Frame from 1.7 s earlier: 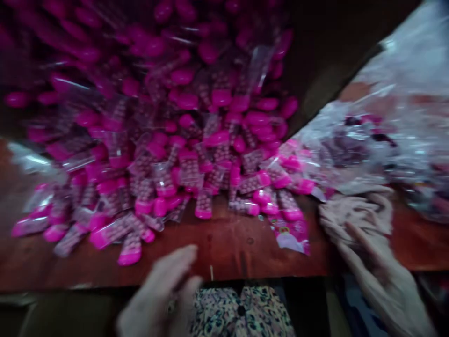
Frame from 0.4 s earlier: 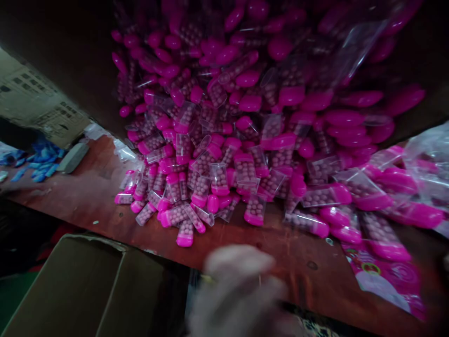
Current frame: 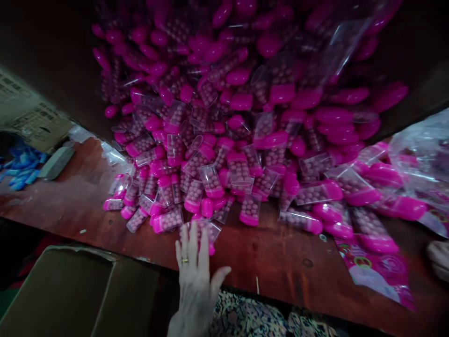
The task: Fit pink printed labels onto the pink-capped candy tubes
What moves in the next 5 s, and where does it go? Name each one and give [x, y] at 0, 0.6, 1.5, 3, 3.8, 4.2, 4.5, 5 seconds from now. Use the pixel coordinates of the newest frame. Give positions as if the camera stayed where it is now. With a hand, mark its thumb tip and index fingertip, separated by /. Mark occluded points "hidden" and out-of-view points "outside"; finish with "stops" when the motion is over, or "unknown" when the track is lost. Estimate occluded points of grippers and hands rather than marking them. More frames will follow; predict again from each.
pink-capped candy tube: [207, 240] [246, 239] [322, 266] [322, 266] [322, 266] [322, 266] [322, 266] [298, 267]
pink-capped candy tube: [205, 227] [209, 235] [215, 248] [191, 238] stops
pink printed label: [375, 271] [375, 271] [377, 262] [364, 260] [329, 275] [309, 273] [283, 259] [256, 249]
left hand: [223, 257]/[204, 229] [243, 259]/[253, 242] [252, 280]/[265, 267] [238, 278]/[246, 270] [322, 262]/[319, 261] [305, 255]/[301, 266] [291, 250]/[280, 256] [258, 237]/[249, 235]

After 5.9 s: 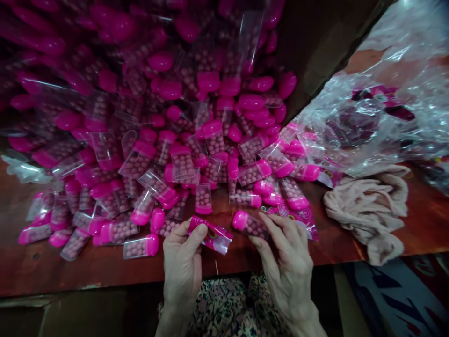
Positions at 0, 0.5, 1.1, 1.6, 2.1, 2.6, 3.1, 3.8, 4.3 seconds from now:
pink-capped candy tube: [250, 225] [250, 225] [256, 243] [253, 244] [257, 244] [251, 242] [241, 241] stops
pink printed label: [211, 235] [214, 235] [216, 229] [223, 224] [232, 221] [227, 216] [218, 214] [224, 215] [222, 219]
left hand: [207, 222]/[201, 221] [211, 225]/[205, 229] [214, 219]/[208, 223] [224, 220]/[216, 213] [241, 230]/[229, 213] [241, 227]/[240, 220] [224, 222]/[225, 215] [232, 224]/[231, 218] [235, 227]/[237, 224]
right hand: [255, 234]/[256, 215] [251, 231]/[250, 220] [251, 246]/[261, 240] [248, 247]/[255, 240] [251, 246]/[259, 241] [246, 254]/[255, 232] [243, 254]/[251, 229] [240, 249]/[247, 228] [237, 251]/[245, 230]

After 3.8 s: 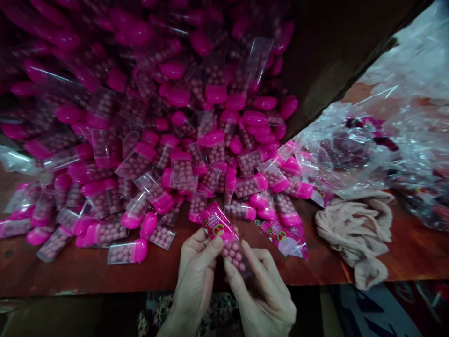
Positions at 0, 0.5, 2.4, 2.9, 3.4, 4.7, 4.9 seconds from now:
pink printed label: [286, 237] [286, 237] [286, 237] [286, 237] [286, 237] [266, 249] [261, 250]
crumpled beige cloth: [355, 232] [355, 232] hidden [359, 223] [363, 228] [345, 233] [345, 233]
left hand: [226, 235]/[225, 228] [228, 239]/[231, 236] unknown

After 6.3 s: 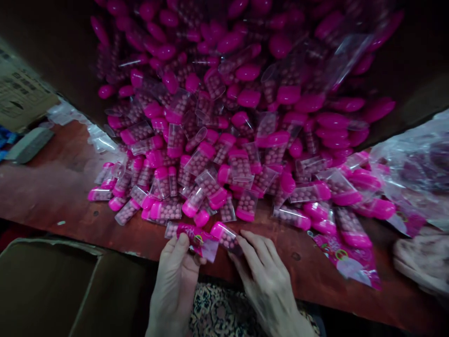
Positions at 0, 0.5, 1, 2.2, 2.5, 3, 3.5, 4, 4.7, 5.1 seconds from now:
pink-capped candy tube: [226, 237] [271, 257] [266, 260] [279, 258] [275, 255] [276, 255] [277, 255] [276, 254] [286, 260] [279, 260]
pink printed label: [199, 242] [219, 231] [237, 231] [263, 221] [259, 221] [258, 223] [258, 223] [259, 223] [267, 228] [262, 228]
left hand: [187, 231]/[189, 233] [210, 220]/[206, 225] [230, 219]/[228, 219] [271, 233]/[262, 225] [272, 235]/[272, 234] [270, 238]/[272, 235] [274, 240]/[274, 230] [275, 240]/[274, 234] [282, 247]/[286, 240] [282, 247]/[283, 246]
right hand: [237, 250]/[235, 239] [279, 273]/[289, 264] [277, 277]/[286, 268] [284, 272]/[296, 264] [279, 270]/[289, 260] [278, 268]/[287, 259] [279, 270]/[290, 260] [283, 271]/[291, 260] [286, 272]/[300, 262] [283, 275]/[296, 262]

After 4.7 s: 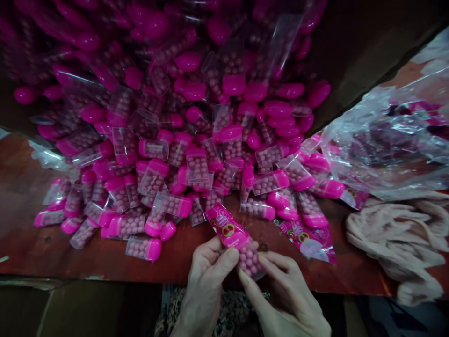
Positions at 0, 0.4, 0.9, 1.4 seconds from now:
pink printed label: [227, 227] [224, 229] [224, 227] [237, 238]
left hand: [239, 246]/[245, 237] [240, 246]/[244, 243] [237, 241]/[243, 240] [242, 247]/[248, 253]
right hand: [248, 269]/[257, 258] [246, 272]/[252, 260] [243, 268]/[250, 255] [240, 278]/[259, 252]

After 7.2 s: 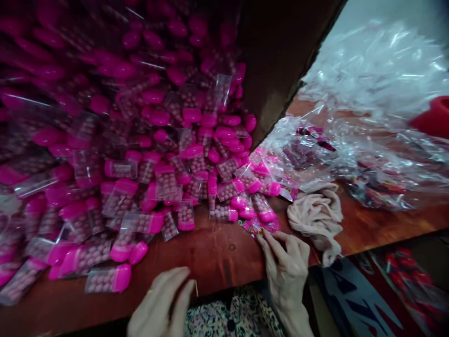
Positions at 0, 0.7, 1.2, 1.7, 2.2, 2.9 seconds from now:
pink printed label: [260, 227] [256, 232] [249, 237] [254, 237] [279, 228] [285, 236]
pink printed label: hidden hidden hidden [248, 240] [254, 235] [246, 228]
right hand: [265, 237]/[263, 230] [269, 240]/[266, 228] [260, 238]/[258, 233] [271, 235]/[267, 236] [291, 236]/[290, 236] [294, 243]/[297, 245]

